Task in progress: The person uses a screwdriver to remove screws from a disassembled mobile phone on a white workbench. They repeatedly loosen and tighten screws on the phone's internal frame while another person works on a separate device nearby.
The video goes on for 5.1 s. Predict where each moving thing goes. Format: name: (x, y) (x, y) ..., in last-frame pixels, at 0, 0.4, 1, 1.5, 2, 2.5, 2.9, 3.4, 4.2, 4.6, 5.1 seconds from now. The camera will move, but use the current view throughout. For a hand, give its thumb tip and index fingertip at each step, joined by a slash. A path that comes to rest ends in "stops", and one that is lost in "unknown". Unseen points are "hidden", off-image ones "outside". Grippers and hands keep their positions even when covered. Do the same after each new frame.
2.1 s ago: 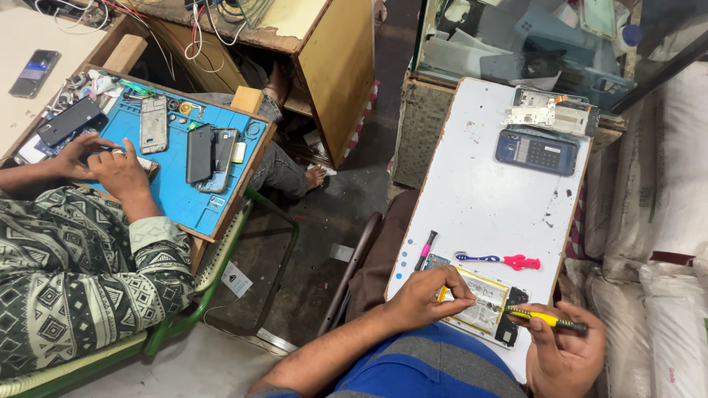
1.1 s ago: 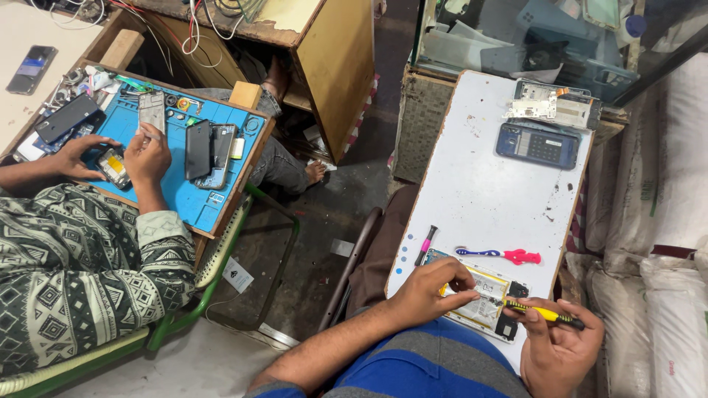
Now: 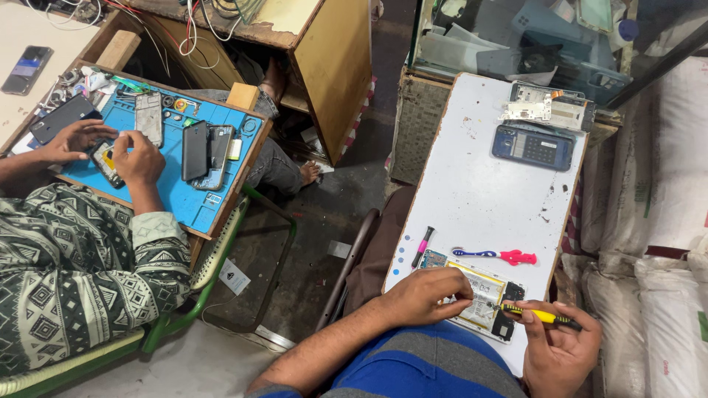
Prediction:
yellow and black screwdriver: (533, 314) (531, 313) (521, 309) (556, 305) (563, 305) (558, 302) (556, 299) (557, 296) (559, 302) (557, 301) (554, 300)
left hand: (468, 306)/(465, 297) (466, 306)/(462, 300) (459, 296)/(462, 290) (499, 289)/(517, 282) (510, 289)/(518, 292) (509, 290)/(511, 293) (509, 286)/(512, 289) (507, 282)/(515, 285) (512, 287)/(516, 291) (508, 285)/(512, 290) (505, 285)/(512, 289)
right hand: (531, 313)/(562, 304) (527, 313)/(556, 300) (511, 310)/(541, 298) (548, 301)/(579, 295) (556, 300)/(581, 295) (550, 297)/(574, 291) (547, 295)/(571, 287) (547, 291)/(573, 285) (548, 297)/(570, 289) (545, 296)/(567, 289) (542, 294)/(566, 287)

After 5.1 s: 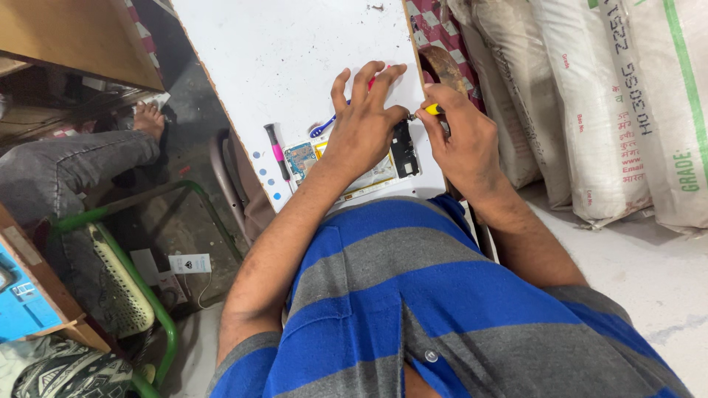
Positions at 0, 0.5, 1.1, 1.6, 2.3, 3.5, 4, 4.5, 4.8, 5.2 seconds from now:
yellow and black screwdriver: (429, 111) (427, 112) (422, 114) (421, 114) (442, 115) (465, 98) (467, 89) (459, 99) (468, 91) (474, 85)
left hand: (390, 123)/(400, 120) (391, 126)/(400, 122) (360, 114)/(386, 86) (218, 163)/(222, 149) (287, 167)/(261, 149) (300, 161)/(288, 149) (302, 158)/(292, 146) stops
right hand: (418, 113)/(429, 87) (415, 115)/(424, 90) (421, 123)/(413, 101) (416, 119)/(412, 102) (428, 122)/(446, 92) (457, 101)/(462, 72) (456, 97)/(465, 63) (448, 108)/(459, 73) (452, 97)/(471, 65) (461, 92)/(481, 59)

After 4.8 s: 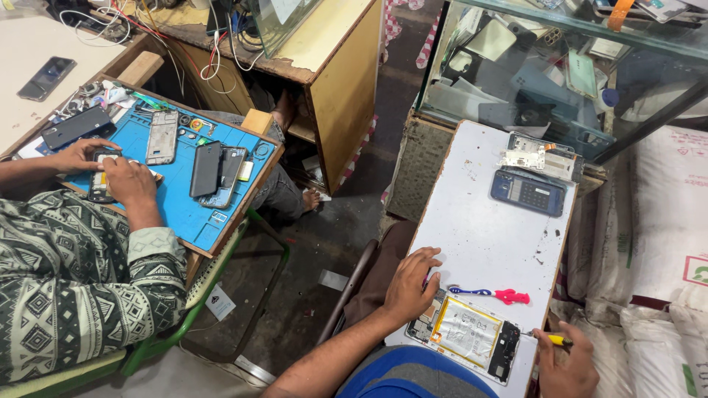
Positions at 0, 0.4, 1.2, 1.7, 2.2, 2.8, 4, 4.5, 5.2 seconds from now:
right hand: (538, 333)/(567, 328) (546, 336)/(575, 330) (540, 333)/(567, 327) (536, 331)/(565, 326) (536, 329)/(555, 324) (549, 348)/(561, 338) (562, 359)/(547, 338) (542, 363)/(531, 348) (527, 353)/(523, 347)

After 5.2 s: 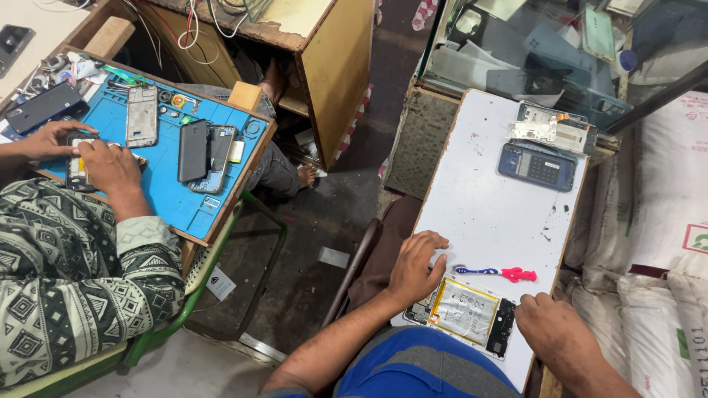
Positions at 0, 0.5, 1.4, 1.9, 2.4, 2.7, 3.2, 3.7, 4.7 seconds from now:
left hand: (444, 257)/(444, 246) (444, 257)/(445, 247) (444, 256)/(445, 246) (445, 255)/(446, 247) (445, 255)/(445, 250) (444, 255)/(444, 249) (443, 253)/(443, 250) (439, 250)/(443, 243) (431, 224)/(434, 222)
right hand: (535, 331)/(531, 325) (534, 321)/(529, 314) (549, 335)/(528, 311) (541, 334)/(529, 324) (542, 333)/(522, 303) (543, 338)/(521, 310) (532, 333)/(519, 317) (530, 321)/(524, 307) (547, 334)/(535, 311)

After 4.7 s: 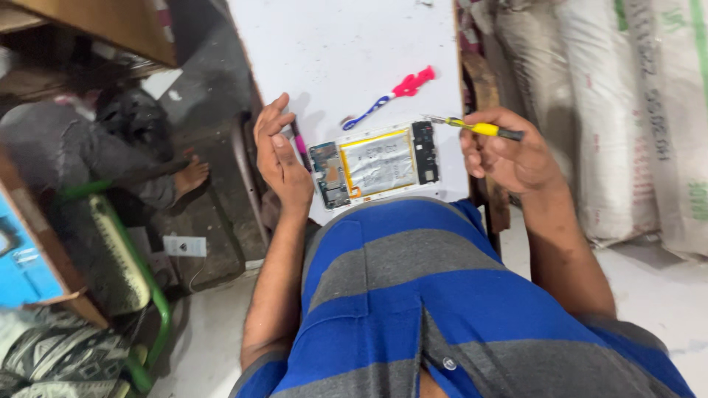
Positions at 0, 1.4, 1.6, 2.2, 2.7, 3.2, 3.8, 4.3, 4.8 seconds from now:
yellow and black screwdriver: (476, 127) (441, 153) (450, 157) (433, 181) (434, 186) (432, 185) (428, 185) (425, 196) (430, 196)
left hand: (279, 136)/(293, 118) (299, 151)/(305, 149) (356, 168)/(352, 159) (383, 186)/(381, 173) (390, 199)/(383, 178) (385, 193)/(378, 175) (390, 194)/(385, 183) (390, 206)/(383, 194) (396, 206)/(391, 192)
right hand: (496, 142)/(473, 122) (456, 149)/(441, 147) (451, 160)/(438, 154) (423, 190)/(421, 178) (423, 194)/(421, 185) (421, 192)/(420, 182) (419, 192)/(417, 182) (419, 203)/(415, 195) (421, 205)/(417, 195)

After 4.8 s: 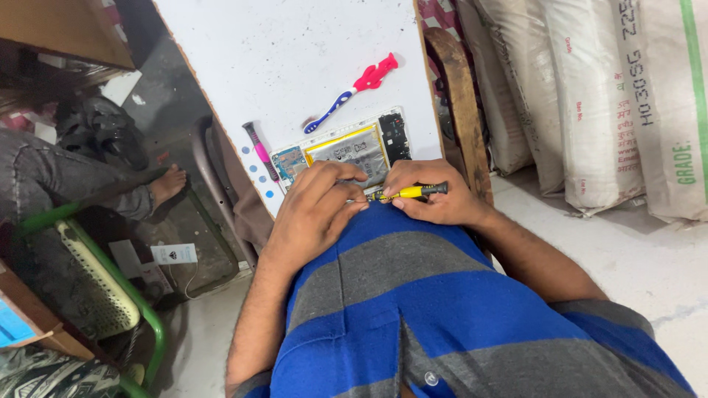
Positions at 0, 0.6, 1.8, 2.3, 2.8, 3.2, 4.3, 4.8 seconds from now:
yellow and black screwdriver: (404, 193) (466, 132) (419, 166) (417, 166) (413, 167) (410, 170) (413, 171) (417, 176)
left hand: (366, 210)/(358, 197) (345, 178)/(331, 170) (348, 181)/(338, 169) (350, 179)/(340, 171) (350, 179)/(343, 171) (352, 181)/(341, 174) (340, 177)/(325, 167) (336, 175)/(317, 163)
right hand: (395, 204)/(389, 195) (465, 136)/(481, 100) (419, 172)/(460, 133) (417, 171)/(460, 136) (414, 174)/(452, 142) (408, 176)/(444, 152) (411, 174)/(444, 144) (415, 179)/(459, 154)

